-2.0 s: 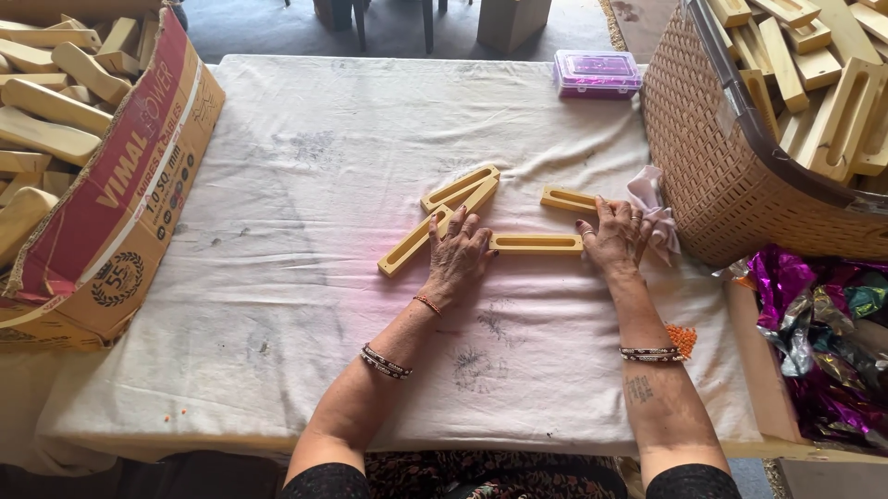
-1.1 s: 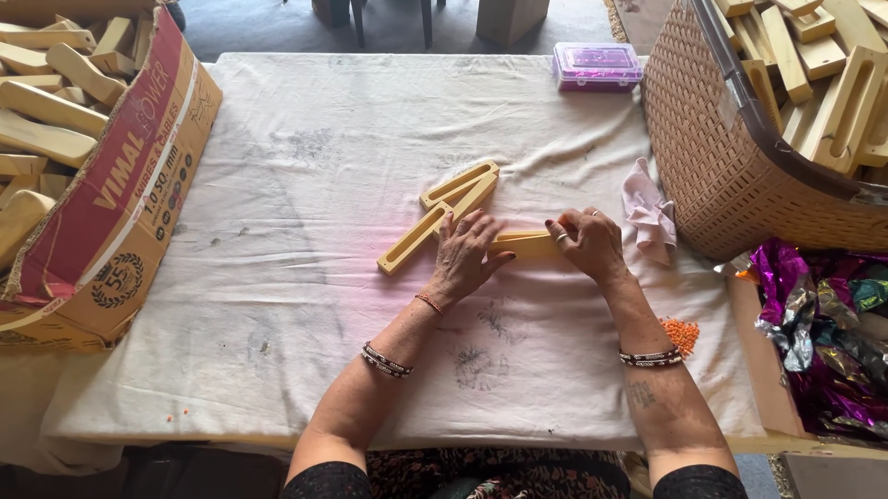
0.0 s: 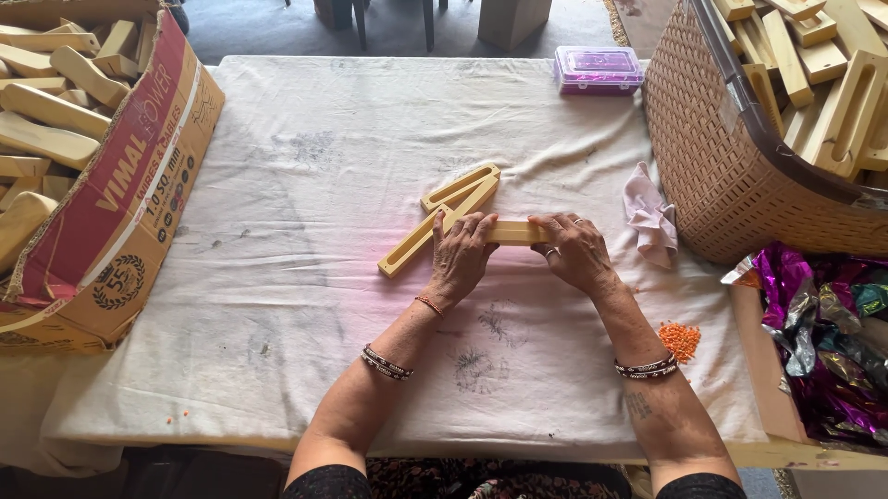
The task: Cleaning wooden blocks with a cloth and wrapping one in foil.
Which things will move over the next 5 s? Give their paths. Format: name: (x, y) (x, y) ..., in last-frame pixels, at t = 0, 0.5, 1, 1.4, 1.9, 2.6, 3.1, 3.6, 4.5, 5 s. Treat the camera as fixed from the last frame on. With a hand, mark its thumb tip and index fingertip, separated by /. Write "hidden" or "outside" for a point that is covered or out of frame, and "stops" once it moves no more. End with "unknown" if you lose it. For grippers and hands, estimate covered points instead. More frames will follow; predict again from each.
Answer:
slotted wooden block: (513, 229) (526, 230) (534, 234) stops
slotted wooden block: (513, 238) (526, 238) (533, 245) stops
left hand: (497, 244)/(494, 215) (509, 250)/(494, 208) (507, 244)/(496, 207) (520, 251)/(519, 220) (696, 318)/(712, 291) (859, 392)/outside (843, 406)/(825, 392) (844, 371)/(855, 366) (863, 417)/(885, 406) (856, 440)/(877, 419)
right hand: (535, 248)/(531, 217) (540, 231)/(547, 202) (680, 326)/(706, 291) outside outside outside (887, 371)/(887, 355) outside outside (879, 396)/outside

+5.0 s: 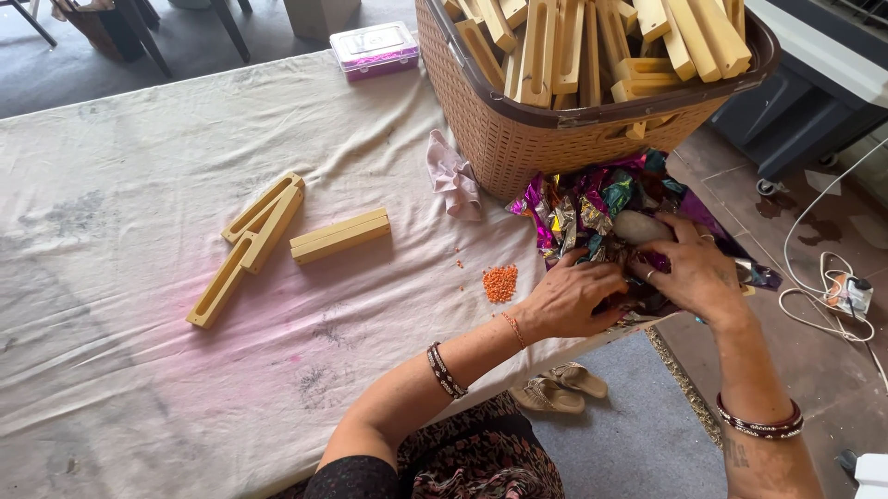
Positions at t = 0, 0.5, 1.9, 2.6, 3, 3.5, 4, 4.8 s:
slotted wooden block: (339, 230) (339, 230) (339, 230) (390, 191) (405, 193) stops
slotted wooden block: (341, 241) (341, 241) (341, 241) (383, 200) (398, 202) stops
slotted wooden block: (222, 280) (222, 280) (222, 280) (222, 280) (222, 280) (224, 279) (150, 310) (143, 311)
slotted wooden block: (261, 207) (261, 207) (261, 207) (261, 207) (261, 207) (264, 206) (172, 230) (159, 231)
plain-faced wooden block: (273, 229) (273, 229) (273, 229) (273, 229) (273, 229) (278, 219) (198, 238) (187, 246)
copper and silver foil sheet: hidden (629, 258) (280, 229) (285, 219) (344, 216) (358, 218) (348, 230) (334, 208)
left hand: (618, 313)/(626, 291) (622, 262)/(627, 230) (275, 231)/(277, 226) (269, 237)/(268, 225) (336, 253)/(314, 224) (285, 236)/(257, 213) (231, 238)/(192, 224) (279, 234)/(275, 227)
right hand: (635, 270)/(640, 250) (644, 238)/(637, 231) (333, 249)/(336, 209) (364, 219)/(382, 175) (360, 224)/(362, 212) (379, 217)/(384, 203) (371, 227)/(364, 213) (384, 206)/(382, 209)

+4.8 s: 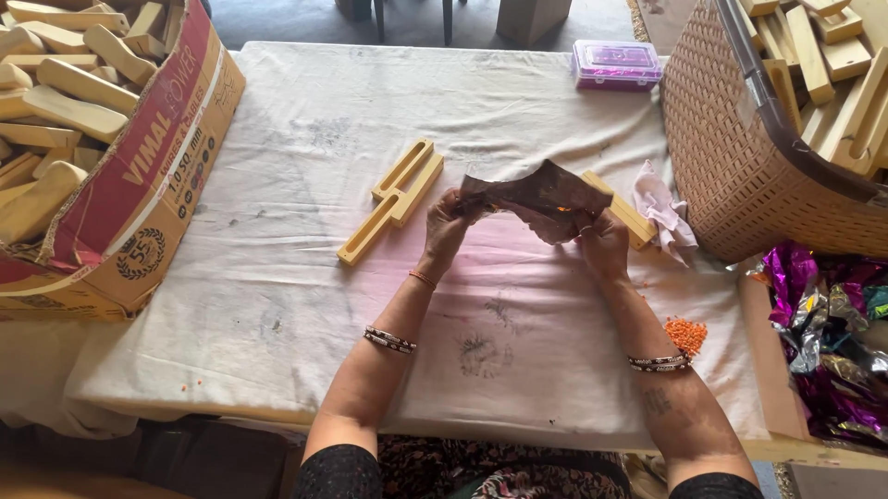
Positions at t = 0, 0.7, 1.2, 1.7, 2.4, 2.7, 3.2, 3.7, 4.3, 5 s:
copper and silver foil sheet: (536, 200) (552, 220) (543, 253) (551, 238) (562, 230) (567, 217) (543, 225) (463, 200) (465, 199) (553, 211)
left hand: (481, 206)/(480, 198) (517, 268)/(512, 194) (493, 241)/(508, 194) (519, 279)/(526, 224) (510, 261)/(512, 206) (503, 266)/(519, 199) (513, 243)/(512, 206) (399, 179)/(414, 189) (505, 231)/(525, 217) (540, 286)/(551, 261)
right hand: (580, 214)/(576, 216) (594, 210)/(585, 222) (576, 228)/(582, 233) (587, 222)/(589, 227) (590, 219)/(596, 228) (579, 230)/(590, 219) (575, 223)/(583, 221) (571, 216)/(579, 209) (539, 224)/(550, 204) (573, 219)/(583, 207)

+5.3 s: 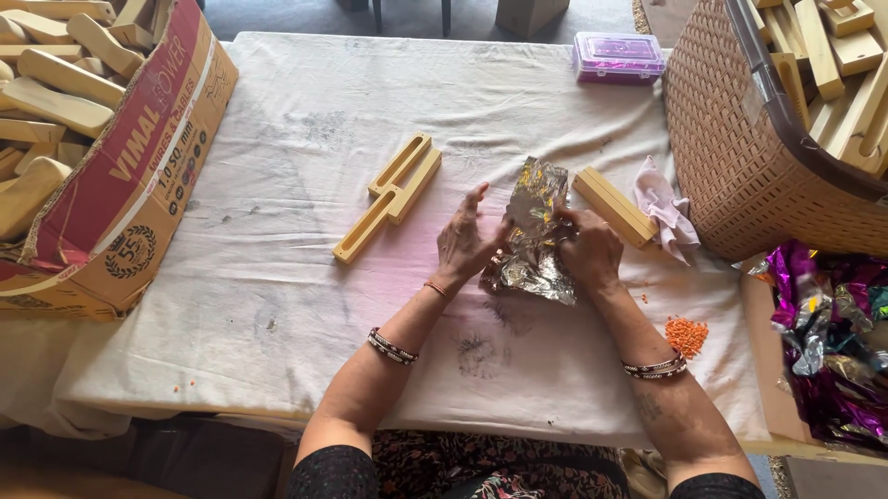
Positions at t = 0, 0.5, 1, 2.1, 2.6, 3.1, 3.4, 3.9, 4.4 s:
slotted wooden block: (616, 204) (616, 204) (616, 204) (616, 204) (611, 193) (531, 219) (550, 205) (512, 240) (511, 237)
slotted wooden block: (609, 211) (609, 211) (609, 211) (609, 211) (605, 200) (527, 234) (546, 213) (512, 251) (512, 247)
copper and silver foil sheet: (534, 231) (525, 210) (520, 230) (518, 224) (520, 226) (517, 231) (512, 219) (515, 208) (518, 226)
left hand: (508, 224)/(488, 187) (498, 234)/(490, 193) (450, 197)/(447, 170) (522, 263)/(526, 228) (523, 264)/(523, 225) (508, 261)/(503, 204) (510, 268)/(506, 209) (497, 228)/(500, 204) (500, 266)/(503, 241)
right hand: (562, 228)/(564, 211) (529, 238)/(529, 226) (518, 272)/(517, 215) (536, 255)/(545, 209) (606, 211)/(632, 192) (543, 237)/(554, 213) (558, 225)/(571, 200) (544, 256)/(527, 225) (533, 255)/(531, 225)

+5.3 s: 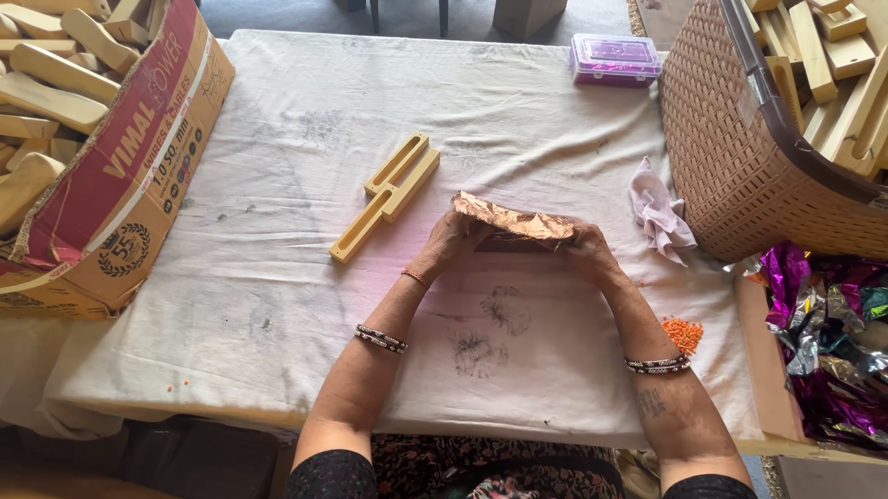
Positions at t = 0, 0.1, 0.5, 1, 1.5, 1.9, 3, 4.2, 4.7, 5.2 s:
left hand: (492, 229)/(489, 216) (490, 227)/(486, 217) (502, 247)/(500, 220) (464, 239)/(468, 224) (523, 265)/(532, 252) (508, 252)/(514, 227) (494, 245)/(495, 217) (489, 245)/(491, 225) (486, 229)/(484, 224) (484, 244)/(490, 224)
right hand: (541, 240)/(537, 222) (542, 238)/(538, 221) (543, 232)/(538, 221) (548, 238)/(544, 227) (544, 234)/(539, 223) (562, 228)/(550, 218) (535, 241)/(533, 221) (544, 248)/(539, 224) (546, 229)/(546, 228) (543, 246)/(540, 222)

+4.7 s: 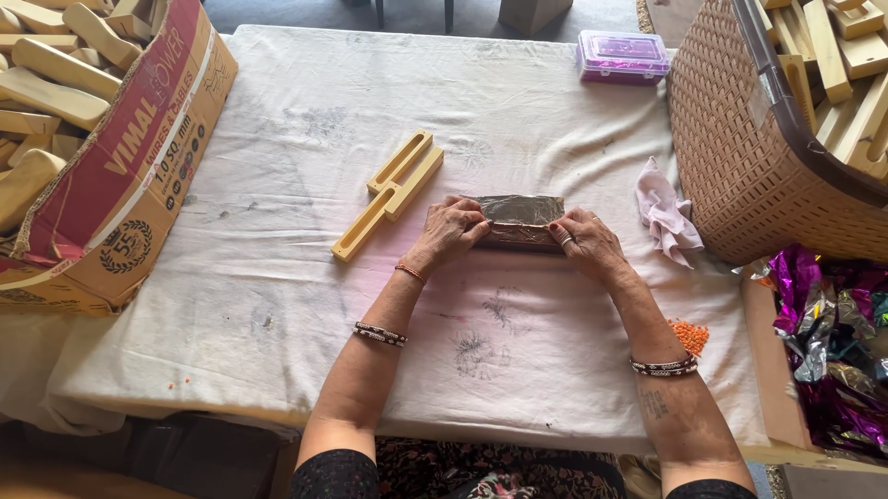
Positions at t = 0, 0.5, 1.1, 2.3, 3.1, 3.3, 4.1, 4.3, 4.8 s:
copper and silver foil sheet: (520, 225) (514, 225) (518, 230) (514, 234) (519, 233) (516, 233) (521, 229) (524, 228) (529, 202)
left hand: (490, 228)/(489, 223) (488, 243)/(495, 223) (489, 232)/(487, 220) (489, 239)/(486, 226) (488, 225)/(487, 219) (486, 238)/(487, 223) (491, 232)/(489, 221) (486, 227)/(489, 219) (482, 213)/(487, 196)
right hand: (551, 229)/(551, 227) (548, 246)/(545, 222) (551, 229)/(548, 223) (544, 244)/(541, 224) (551, 232)/(543, 219) (545, 245)/(541, 226) (556, 230)/(548, 220) (550, 246)/(546, 221) (570, 229)/(561, 206)

